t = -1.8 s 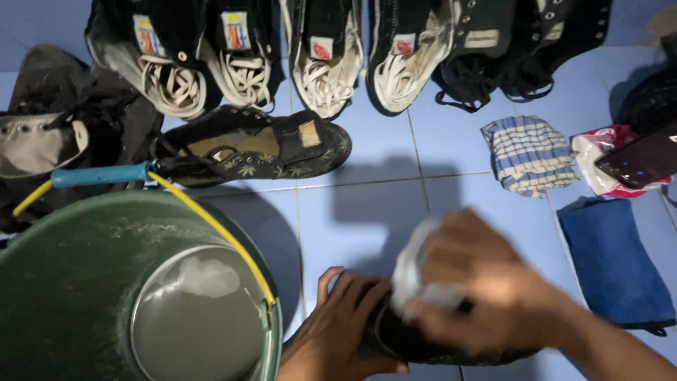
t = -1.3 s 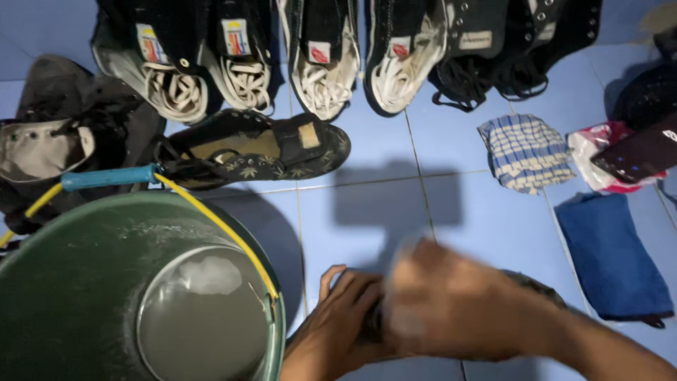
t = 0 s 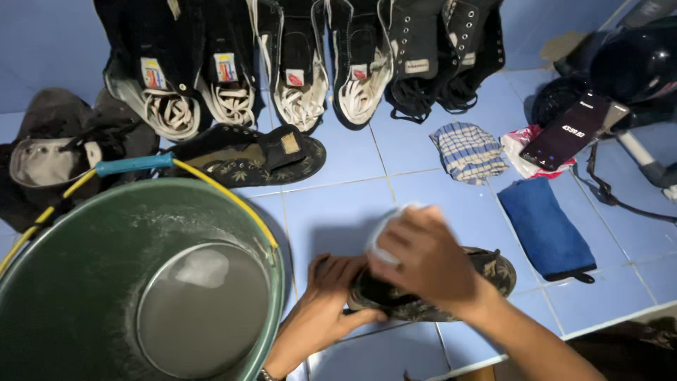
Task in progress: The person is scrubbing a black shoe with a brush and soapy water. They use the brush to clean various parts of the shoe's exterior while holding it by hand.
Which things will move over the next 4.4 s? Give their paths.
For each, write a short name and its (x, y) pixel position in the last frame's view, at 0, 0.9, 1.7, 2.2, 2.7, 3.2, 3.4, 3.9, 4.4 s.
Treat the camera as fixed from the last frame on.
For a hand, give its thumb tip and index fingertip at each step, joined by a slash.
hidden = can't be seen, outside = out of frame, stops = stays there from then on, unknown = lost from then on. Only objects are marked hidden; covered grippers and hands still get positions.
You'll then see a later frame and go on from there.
black leaf-patterned shoe: (432, 294) (424, 295) (414, 296) (413, 286) (412, 287) (413, 285) (408, 287) (408, 295) (409, 293)
white scrub brush: (391, 235) (431, 232) (488, 291) (432, 300) (426, 309) (387, 321) (432, 264) (419, 268) (426, 261)
left hand: (386, 327)/(366, 285) (386, 329)/(373, 277) outside/(355, 301) (408, 365)/(374, 306) (405, 369)/(369, 308) (403, 375)/(371, 321) (404, 368)/(372, 311) stops
right hand: (365, 291)/(374, 282) (437, 237)/(448, 243) (534, 278)/(501, 265) (413, 343)/(435, 309) (407, 342)/(422, 312) (380, 332)/(402, 301) (388, 298)/(413, 267) (403, 268)/(416, 245) (411, 276)/(424, 255)

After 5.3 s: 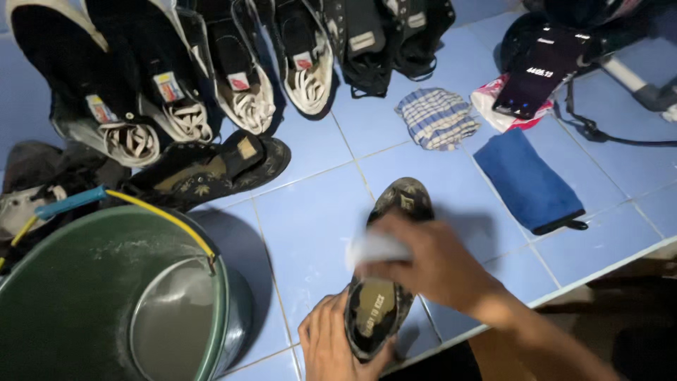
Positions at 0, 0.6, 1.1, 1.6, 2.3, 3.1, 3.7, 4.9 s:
white scrub brush: (379, 252) (389, 224) (391, 226) (396, 227) (397, 228) (384, 269) (380, 262) (375, 301)
left hand: (393, 344)/(349, 296) (392, 345)/(347, 296) (391, 345)/(346, 296) (389, 349)/(347, 295) (388, 351)/(345, 296) (390, 354)/(348, 296) (387, 337)/(351, 299) (373, 337)/(347, 292)
right hand: (367, 262)/(382, 223) (377, 256)/(369, 234) (380, 250)/(378, 216) (380, 256)/(379, 226) (384, 255)/(382, 227) (385, 272)/(380, 239) (369, 299)/(366, 266) (376, 320)/(358, 306)

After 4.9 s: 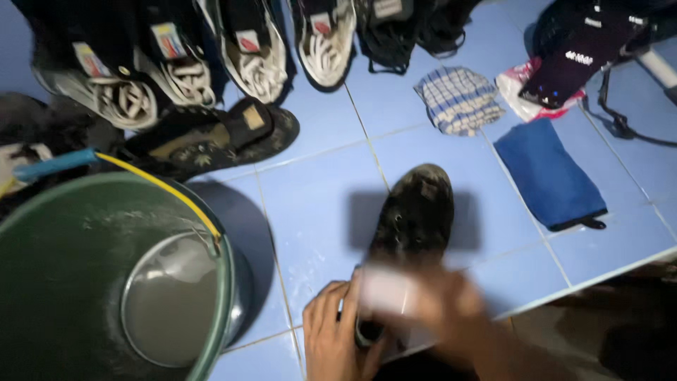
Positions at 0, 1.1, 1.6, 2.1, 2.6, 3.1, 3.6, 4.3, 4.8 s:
white scrub brush: (387, 291) (393, 270) (389, 273) (389, 270) (391, 286) (386, 269) (393, 269) (387, 284) (382, 335)
left hand: (381, 328)/(357, 280) (390, 335)/(356, 280) (392, 336)/(354, 280) (390, 344)/(354, 281) (374, 325)/(357, 279) (390, 338)/(353, 285) (391, 339)/(354, 280) (384, 339)/(352, 281) (376, 334)/(354, 280)
right hand: (387, 311)/(370, 296) (392, 308)/(390, 275) (378, 312)/(374, 280) (381, 317)/(383, 274) (379, 296)/(373, 289) (370, 311)/(372, 279) (378, 311)/(380, 281) (374, 320)/(375, 282) (374, 343)/(368, 320)

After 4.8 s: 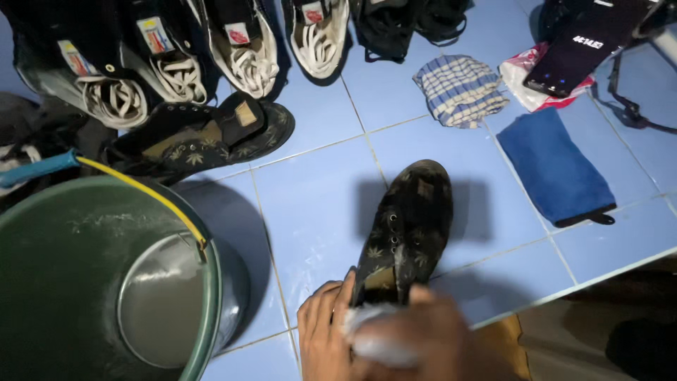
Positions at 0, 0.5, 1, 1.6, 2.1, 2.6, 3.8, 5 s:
black leaf-patterned shoe: (402, 252) (393, 259) (382, 292) (346, 300) (344, 297) (341, 301) (353, 289) (356, 289)
white scrub brush: (379, 333) (473, 193) (456, 265) (472, 231) (382, 245) (371, 263) (383, 241) (395, 238)
left hand: (375, 330)/(352, 276) (369, 324)/(339, 259) (337, 275)/(331, 251) (387, 309)/(358, 226) (376, 295)/(344, 241) (379, 303)/(340, 242) (377, 301)/(335, 244) (378, 296)/(341, 244)
right hand: (371, 342)/(365, 318) (477, 229)/(464, 222) (436, 319)/(423, 302) (463, 241)/(471, 210) (361, 259)/(359, 241) (373, 274)/(361, 259) (383, 253)/(377, 241) (385, 241)/(384, 225)

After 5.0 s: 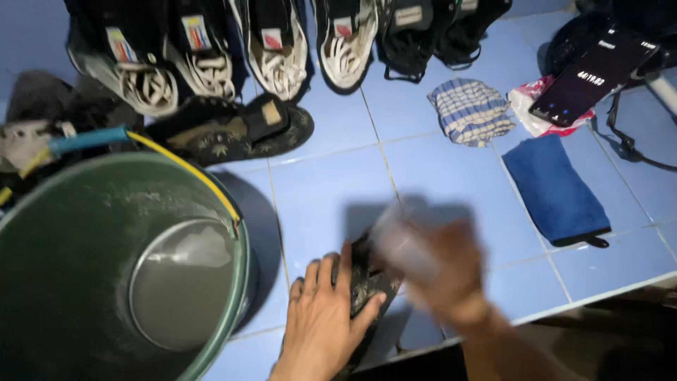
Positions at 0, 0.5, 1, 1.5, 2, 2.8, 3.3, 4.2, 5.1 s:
white scrub brush: (403, 247) (407, 242) (420, 228) (422, 208) (444, 229) (436, 254) (396, 264) (402, 254) (399, 263)
left hand: (381, 305)/(348, 252) (382, 307)/(349, 259) (383, 308)/(350, 257) (381, 311)/(350, 256) (381, 310)/(348, 254) (384, 311)/(350, 261) (394, 328)/(357, 255) (393, 326)/(351, 255) (388, 327)/(353, 256)
right hand: (393, 249)/(394, 234) (402, 243)/(406, 227) (421, 213)/(418, 205) (406, 200)/(399, 196) (427, 226)/(429, 214) (418, 274)/(435, 253) (383, 278)/(385, 258) (395, 257)/(401, 236) (377, 272)/(379, 260)

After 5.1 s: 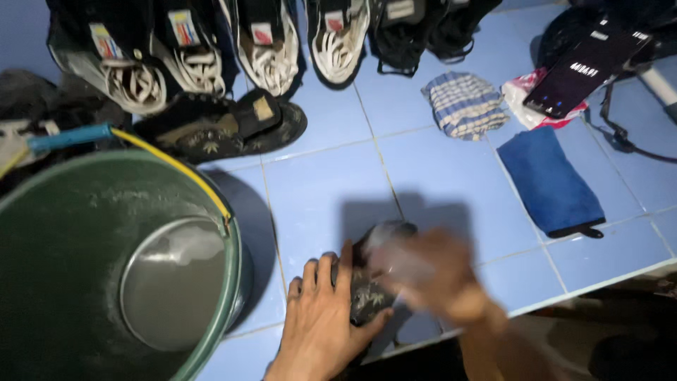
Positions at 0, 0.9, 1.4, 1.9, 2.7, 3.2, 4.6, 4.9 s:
white scrub brush: (396, 254) (378, 267) (376, 270) (386, 257) (420, 232) (417, 239) (402, 257) (410, 245)
left hand: (385, 318)/(349, 248) (386, 321)/(347, 250) (383, 323)/(346, 250) (386, 327)/(346, 250) (387, 324)/(344, 251) (382, 324)/(346, 252) (391, 324)/(344, 250) (400, 331)/(346, 249)
right hand: (373, 263)/(375, 251) (377, 275)/(379, 275) (367, 271)/(368, 269) (375, 269)/(368, 262) (393, 261)/(395, 248) (398, 258)/(391, 248) (389, 287)/(387, 268) (385, 295)/(384, 260)

